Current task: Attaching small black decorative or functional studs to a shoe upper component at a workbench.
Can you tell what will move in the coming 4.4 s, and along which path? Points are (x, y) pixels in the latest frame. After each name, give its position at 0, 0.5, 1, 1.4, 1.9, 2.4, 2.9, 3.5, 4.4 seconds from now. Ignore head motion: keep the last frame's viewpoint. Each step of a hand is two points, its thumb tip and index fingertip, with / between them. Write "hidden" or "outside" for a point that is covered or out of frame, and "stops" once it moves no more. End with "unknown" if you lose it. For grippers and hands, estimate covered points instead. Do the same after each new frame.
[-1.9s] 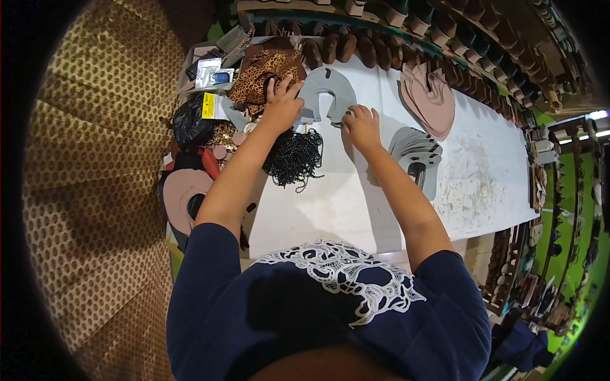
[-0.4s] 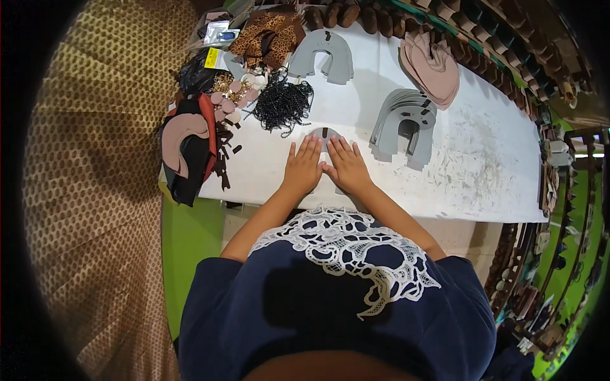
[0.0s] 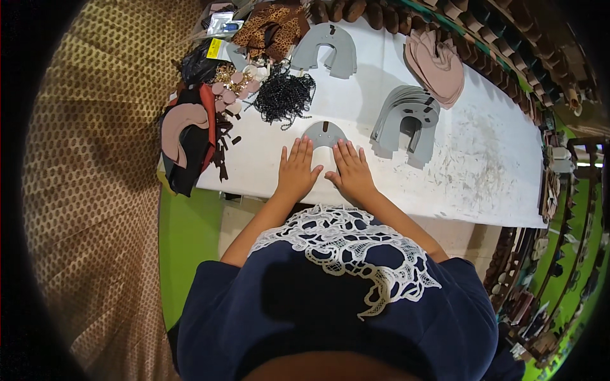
small black tab stud: hidden hidden hidden hidden (242, 143) (280, 151) (317, 162) (335, 144) (334, 141)
left hand: (320, 167)/(309, 141) (291, 165)/(291, 159) (245, 162)/(245, 159) (247, 170)/(247, 166) (244, 166)/(244, 163) (274, 155)/(275, 148) (318, 169)/(322, 165) (317, 142)/(314, 125) (315, 137)/(311, 122)
right hand: (328, 174)/(337, 146) (324, 155)/(326, 152) (252, 146)/(250, 142) (234, 148)/(234, 138) (246, 143)/(246, 137) (286, 151)/(285, 148) (325, 168)/(318, 162) (339, 147)/(341, 146) (336, 152)/(337, 144)

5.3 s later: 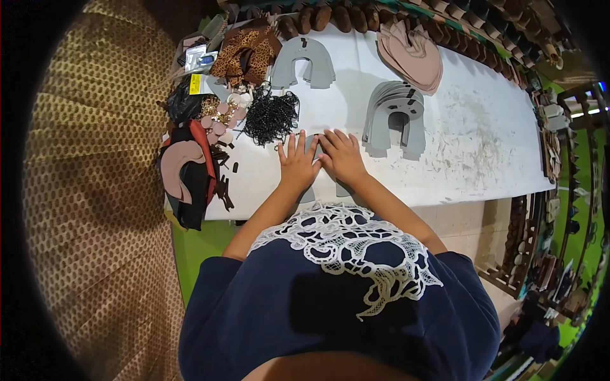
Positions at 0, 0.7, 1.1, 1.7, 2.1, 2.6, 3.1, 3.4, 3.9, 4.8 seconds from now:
left hand: (320, 160)/(316, 138) (317, 175)/(301, 150) (316, 174)/(300, 150) (330, 168)/(327, 149) stops
right hand: (321, 157)/(321, 138) (329, 170)/(332, 144) (330, 169)/(329, 150) (335, 168)/(333, 155) (337, 167)/(334, 155) (335, 167)/(332, 153) (339, 166)/(335, 152) (337, 168)/(333, 155) (337, 168)/(333, 154) (341, 167)/(342, 157)

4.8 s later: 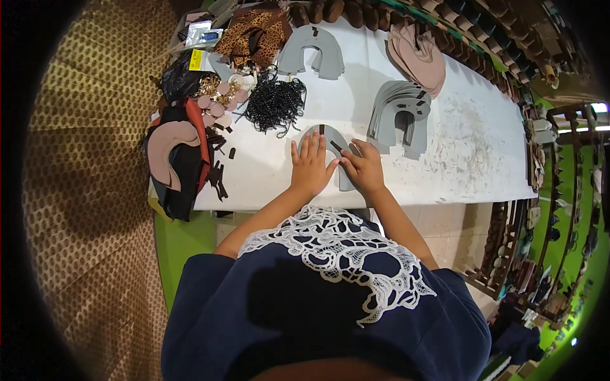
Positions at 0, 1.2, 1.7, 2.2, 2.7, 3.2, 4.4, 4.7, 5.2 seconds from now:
grey U-shaped shoe upper: (328, 140) (328, 139) (331, 138) (333, 143) (335, 148) (335, 152) (328, 139) (335, 139) (325, 138)
left hand: (336, 160)/(321, 136) (319, 138)/(313, 132) (325, 144)/(317, 136) (327, 152)/(324, 146) (328, 146)/(326, 141) (327, 143)/(324, 140) (319, 132)/(314, 133) (334, 136)/(321, 137) (317, 137)/(311, 120)
right hand: (343, 160)/(345, 151) (331, 156)/(334, 144) (330, 156)/(333, 144) (332, 156)/(338, 147) (336, 161)/(342, 154) (339, 162)/(343, 155) (335, 164)/(336, 147) stops

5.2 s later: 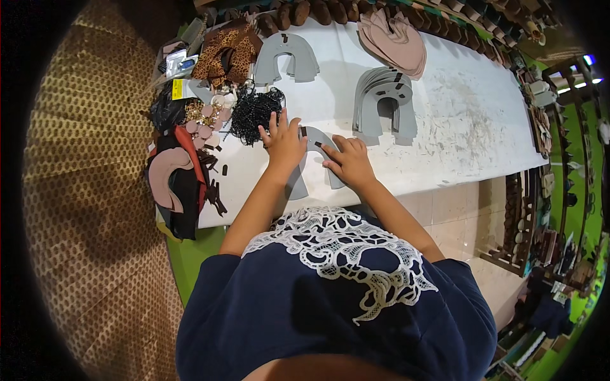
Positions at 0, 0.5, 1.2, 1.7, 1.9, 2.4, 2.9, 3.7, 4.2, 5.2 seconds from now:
small black tab stud: hidden hidden hidden hidden hidden (243, 164) (276, 158) (301, 159) (295, 150) hidden
left hand: (305, 141)/(297, 125) (312, 162)/(307, 139) (297, 175)/(293, 163) (225, 186)/(219, 180) (223, 183)/(219, 179) (244, 168)/(241, 164) (268, 157)/(272, 153) (299, 163)/(297, 159) (298, 152)/(296, 153) (298, 158)/(300, 150)
right hand: (326, 164)/(324, 147) (327, 163)/(324, 147) (310, 162)/(311, 158) (281, 174)/(276, 171) (283, 172)/(277, 168) (274, 170)/(270, 163) (277, 163)/(276, 161) (305, 158)/(305, 154) (321, 147)/(320, 142) (304, 145)/(313, 136)

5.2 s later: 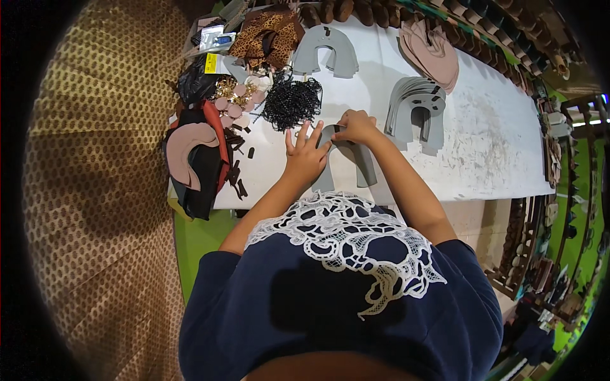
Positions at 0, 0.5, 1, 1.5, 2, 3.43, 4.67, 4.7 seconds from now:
right hand: (332, 140)/(341, 132) (330, 140)/(341, 134) (330, 137)/(331, 138) (332, 136)/(334, 133) (339, 131)/(340, 127) (348, 153)/(347, 141) (355, 147)/(354, 140) (355, 147)/(354, 140)

